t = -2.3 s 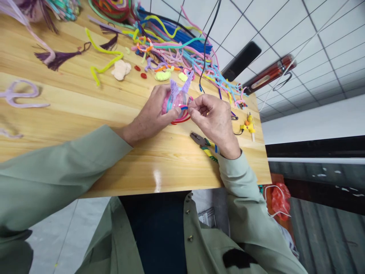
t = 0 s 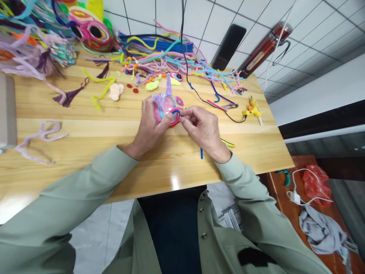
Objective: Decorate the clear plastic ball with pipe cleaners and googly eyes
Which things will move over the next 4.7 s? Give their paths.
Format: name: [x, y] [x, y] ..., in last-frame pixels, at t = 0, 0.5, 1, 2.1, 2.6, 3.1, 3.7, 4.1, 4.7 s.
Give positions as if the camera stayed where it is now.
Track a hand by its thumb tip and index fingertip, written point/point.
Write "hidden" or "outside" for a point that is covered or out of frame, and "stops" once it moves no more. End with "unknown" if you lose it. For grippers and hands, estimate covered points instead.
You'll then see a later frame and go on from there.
dark blue pipe cleaner: [179, 112] [178, 113] [178, 113] [185, 135] [185, 135] [182, 135] [181, 134] [180, 133] [177, 136]

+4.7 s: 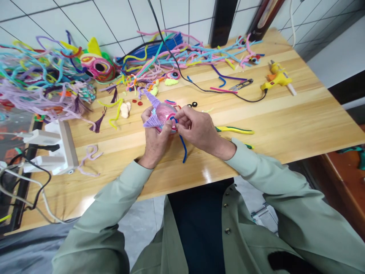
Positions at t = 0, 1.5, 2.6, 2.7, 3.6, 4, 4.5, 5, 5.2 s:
clear plastic ball decorated with pink and purple pipe cleaners: [165, 116] [164, 115] [164, 120] [163, 120] [161, 126] stops
dark blue pipe cleaner: [181, 137] [178, 121] [176, 122] [176, 121] [172, 124] [169, 123] [169, 122] [177, 126] [168, 123]
left hand: [170, 120]/[156, 107] [171, 122]/[156, 107] [152, 129]/[140, 118] [143, 125]/[138, 120] [160, 131]/[155, 110] [165, 130]/[161, 114] [163, 125]/[161, 112] stops
right hand: [176, 123]/[174, 122] [174, 122]/[174, 118] [179, 124]/[173, 119] [178, 123]/[172, 119] [174, 126]/[168, 123] [173, 126]/[168, 125] [173, 126]/[168, 126] [170, 128]/[167, 125] [171, 129]/[165, 128]

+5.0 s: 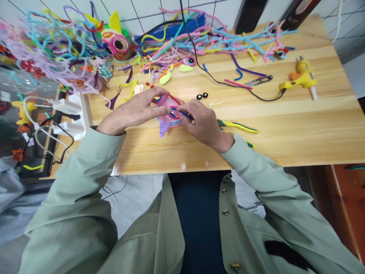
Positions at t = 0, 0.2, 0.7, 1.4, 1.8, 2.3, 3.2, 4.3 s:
dark blue pipe cleaner: [185, 114] [176, 110] [175, 110] [182, 112] [179, 112] stops
left hand: [172, 109]/[171, 98] [172, 109]/[171, 99] [171, 110]/[169, 99] [174, 117]/[171, 96] [175, 117]/[172, 96] [174, 112]/[173, 98] [173, 111]/[173, 98] [169, 108]/[169, 99]
right hand: [178, 115]/[175, 112] [179, 116]/[173, 114] [175, 115]/[174, 117] [177, 113]/[174, 111] [178, 112]/[171, 110] [176, 113]/[176, 110] [181, 113]/[175, 113] [187, 115]/[180, 114]

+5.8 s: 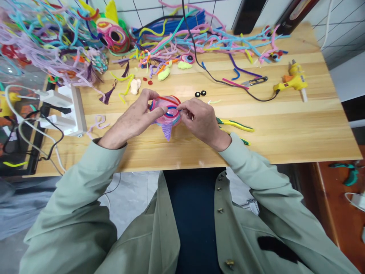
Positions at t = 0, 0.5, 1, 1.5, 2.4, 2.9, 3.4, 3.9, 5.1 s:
clear plastic ball decorated with pink and purple pipe cleaners: [167, 111] [167, 111] [167, 111] [165, 113] [165, 120] [164, 119] [164, 120] [162, 122] hidden
dark blue pipe cleaner: [175, 108] [175, 107] [175, 108] [178, 110] [175, 119] [175, 122] [175, 123] [175, 125] [163, 133]
left hand: [167, 109]/[160, 100] [171, 105]/[162, 100] [171, 105]/[162, 100] [168, 108]/[161, 100] [167, 119]/[164, 104] [166, 120]/[163, 106] [167, 122]/[161, 106] [168, 125]/[160, 104] unknown
right hand: [183, 112]/[175, 112] [183, 111]/[175, 112] [183, 110]/[175, 111] [185, 112]/[180, 113] [180, 120]/[178, 123] [173, 123]/[172, 123] [171, 123]/[171, 123] [170, 126]/[173, 126] [164, 131]/[162, 133]

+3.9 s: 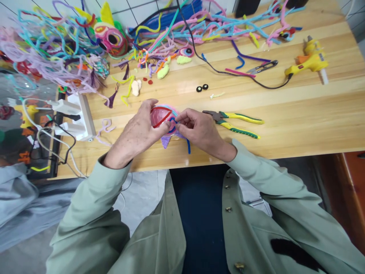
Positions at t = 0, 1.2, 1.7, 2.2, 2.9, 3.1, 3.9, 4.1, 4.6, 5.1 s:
clear plastic ball decorated with pink and purple pipe cleaners: [164, 121] hidden [158, 130] stops
dark blue pipe cleaner: [177, 123] [166, 133] stops
right hand: [172, 125]/[175, 124] [166, 130]/[164, 132] [169, 134]/[164, 134] [171, 132]/[166, 132] [170, 132]/[166, 131] [169, 131]/[167, 130] [171, 132]/[169, 132] [172, 132]/[168, 132] [178, 136]/[171, 137] [173, 136]/[168, 136]

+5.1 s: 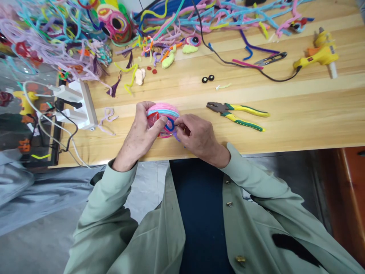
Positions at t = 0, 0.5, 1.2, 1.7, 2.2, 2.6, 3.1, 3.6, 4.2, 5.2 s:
left hand: [165, 119]/[156, 107] [168, 124]/[156, 107] [170, 129]/[164, 115] [173, 128]/[168, 114] [175, 128]/[167, 112] [177, 131]/[167, 113] [174, 131]/[166, 115] [175, 131]/[168, 114] [172, 129]/[170, 115] [175, 132]/[166, 115]
right hand: [178, 126]/[172, 126] [180, 127]/[173, 125] [180, 127]/[171, 122] [182, 124]/[173, 120] [179, 121]/[173, 119] [180, 124]/[171, 120] [180, 124]/[171, 121] [182, 124]/[171, 118] [183, 125]/[170, 119] [183, 121]/[173, 117]

